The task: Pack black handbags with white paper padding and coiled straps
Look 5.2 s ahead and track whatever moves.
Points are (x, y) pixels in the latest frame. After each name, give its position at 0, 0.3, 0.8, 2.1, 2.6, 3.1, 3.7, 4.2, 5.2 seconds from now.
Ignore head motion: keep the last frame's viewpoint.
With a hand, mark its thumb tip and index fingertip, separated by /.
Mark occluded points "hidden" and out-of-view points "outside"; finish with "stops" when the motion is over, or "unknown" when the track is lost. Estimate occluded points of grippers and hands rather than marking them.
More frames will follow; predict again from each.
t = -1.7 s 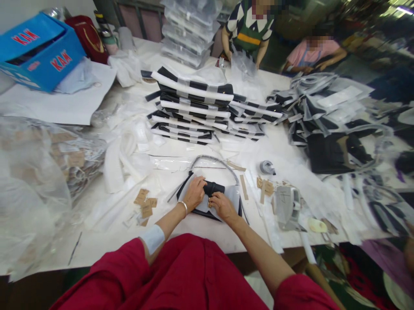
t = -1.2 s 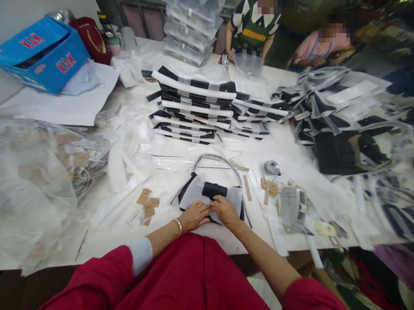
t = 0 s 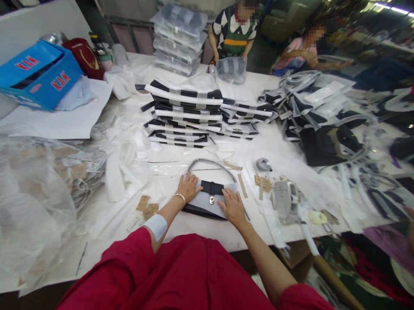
white rectangular paper pad: hidden hidden hidden hidden (237, 134) (218, 198) (219, 200) (215, 202) (211, 203)
left hand: (201, 186)/(200, 179) (203, 206)/(202, 191) (200, 213)/(210, 199) unknown
right hand: (220, 201)/(222, 190) (222, 205)/(224, 191) (224, 222)/(216, 202) (225, 153)/(220, 146) (240, 137)/(237, 135) (227, 198)/(232, 199) (227, 206)/(229, 207) (225, 207)/(226, 209) (220, 207)/(214, 200)

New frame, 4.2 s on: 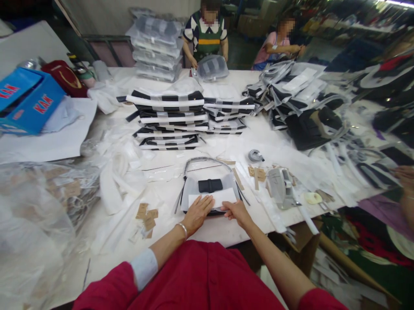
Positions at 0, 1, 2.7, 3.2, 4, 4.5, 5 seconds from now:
long white foam edge strip: hidden hidden (307, 229) (233, 211) (224, 207) (224, 208) (220, 200)
right hand: (222, 202)/(223, 203) (217, 203)/(211, 197) (300, 250)/(294, 250) (208, 210)/(210, 214) (214, 208)/(215, 211) (220, 209)/(222, 208) (219, 199)/(220, 201)

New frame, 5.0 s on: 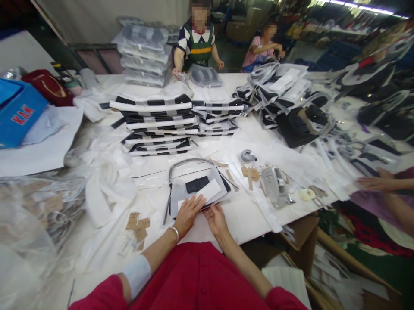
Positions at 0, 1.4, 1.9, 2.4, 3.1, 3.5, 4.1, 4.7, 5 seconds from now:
black handbag with tissue-covered flap: (199, 193) (191, 194) (189, 190) (191, 189) (191, 189) (191, 188) (192, 184) (190, 183) (190, 182)
white rectangular paper pad: (200, 197) (189, 197) (188, 190) (188, 190) (188, 189) (188, 189) (185, 185) (181, 184) (180, 182)
long white foam edge strip: (213, 203) (166, 212) (190, 205) (195, 203) (195, 201) (194, 200) (194, 192) stops
translucent white wrapping band: hidden hidden (248, 219) (258, 207) (257, 198) (252, 209) (232, 216) (224, 210) (227, 203)
left hand: (193, 209)/(205, 201) (188, 209)/(196, 200) (186, 202)/(195, 193) (188, 200)/(196, 191) (187, 201)/(196, 191) (187, 200)/(195, 189) (185, 198)/(189, 185) (183, 197)/(186, 184) (181, 196)/(185, 183)
right hand: (212, 203)/(214, 204) (199, 199)/(197, 204) (241, 203)/(239, 207) (260, 201)/(259, 203) (260, 197)/(255, 193) (255, 203)/(255, 200) (229, 212)/(229, 208) (227, 202)/(226, 206) (231, 192)/(233, 204)

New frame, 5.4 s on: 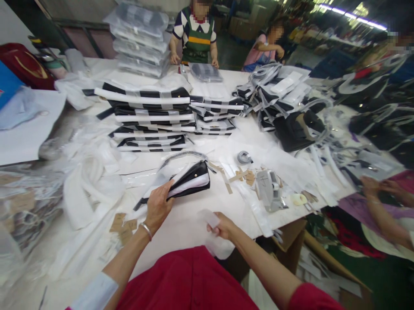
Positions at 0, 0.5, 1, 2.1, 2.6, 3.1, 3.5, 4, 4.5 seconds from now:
black handbag with tissue-covered flap: (183, 181) (172, 169) (195, 194) (198, 202) stops
white rectangular paper pad: (179, 186) (186, 190) (193, 194) (199, 208) stops
long white foam edge strip: (186, 186) (169, 173) (197, 208) (190, 219) (190, 219) (193, 218) stops
translucent white wrapping band: (215, 232) (210, 212) (209, 225) (209, 175) (209, 175) (209, 196) (210, 201) (213, 240) (213, 243)
left hand: (171, 195)/(173, 182) (163, 185)/(155, 174) (190, 207)/(199, 199) (198, 223)/(208, 213) (198, 223)/(208, 213) (204, 225)/(209, 212) (202, 227)/(210, 213) (204, 231)/(212, 218) (204, 226)/(212, 218)
right hand: (205, 217)/(206, 220) (205, 210)/(203, 196) unknown

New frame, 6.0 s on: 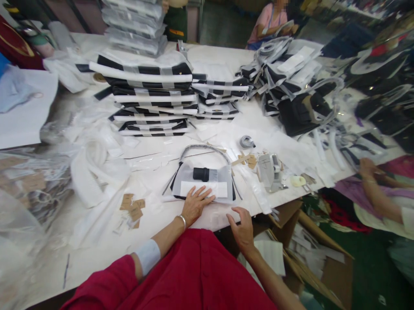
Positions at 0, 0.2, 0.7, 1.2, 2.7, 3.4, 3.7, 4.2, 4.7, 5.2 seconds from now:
translucent white wrapping band: (222, 215) (224, 205) (222, 188) (215, 181) stops
left hand: (206, 201)/(215, 196) (205, 200)/(215, 196) (205, 199)/(214, 195) (206, 199)/(215, 195) (205, 199)/(213, 197) (206, 199)/(213, 198) (206, 200)/(214, 198) (206, 199)/(214, 197) (206, 199)/(213, 196) (213, 206)/(214, 197)
right hand: (229, 211)/(232, 204) (232, 197)/(237, 194) (229, 182)/(230, 184) (219, 185)/(220, 177) (212, 224)/(217, 234) (223, 202)/(214, 193) (223, 211)/(217, 198) (221, 213)/(213, 210) (216, 211)/(216, 212) (220, 199)/(214, 196)

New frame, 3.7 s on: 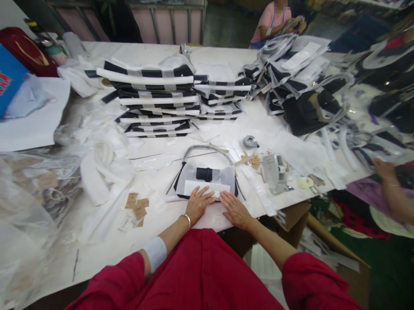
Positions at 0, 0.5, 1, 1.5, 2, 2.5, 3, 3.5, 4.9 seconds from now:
left hand: (209, 200)/(216, 199) (209, 200)/(216, 198) (209, 200)/(216, 197) (216, 207)/(217, 198) (214, 201)/(216, 194) (214, 203)/(216, 196) (211, 199)/(217, 197) (215, 194)/(214, 198) (213, 201)/(219, 196)
right hand: (226, 212)/(219, 199) (224, 215)/(215, 211) (218, 212)/(219, 213) (222, 200)/(216, 196) (221, 197)/(216, 196) (221, 201)/(215, 202) (220, 209)/(215, 212) (219, 191)/(219, 194) (221, 185)/(223, 188)

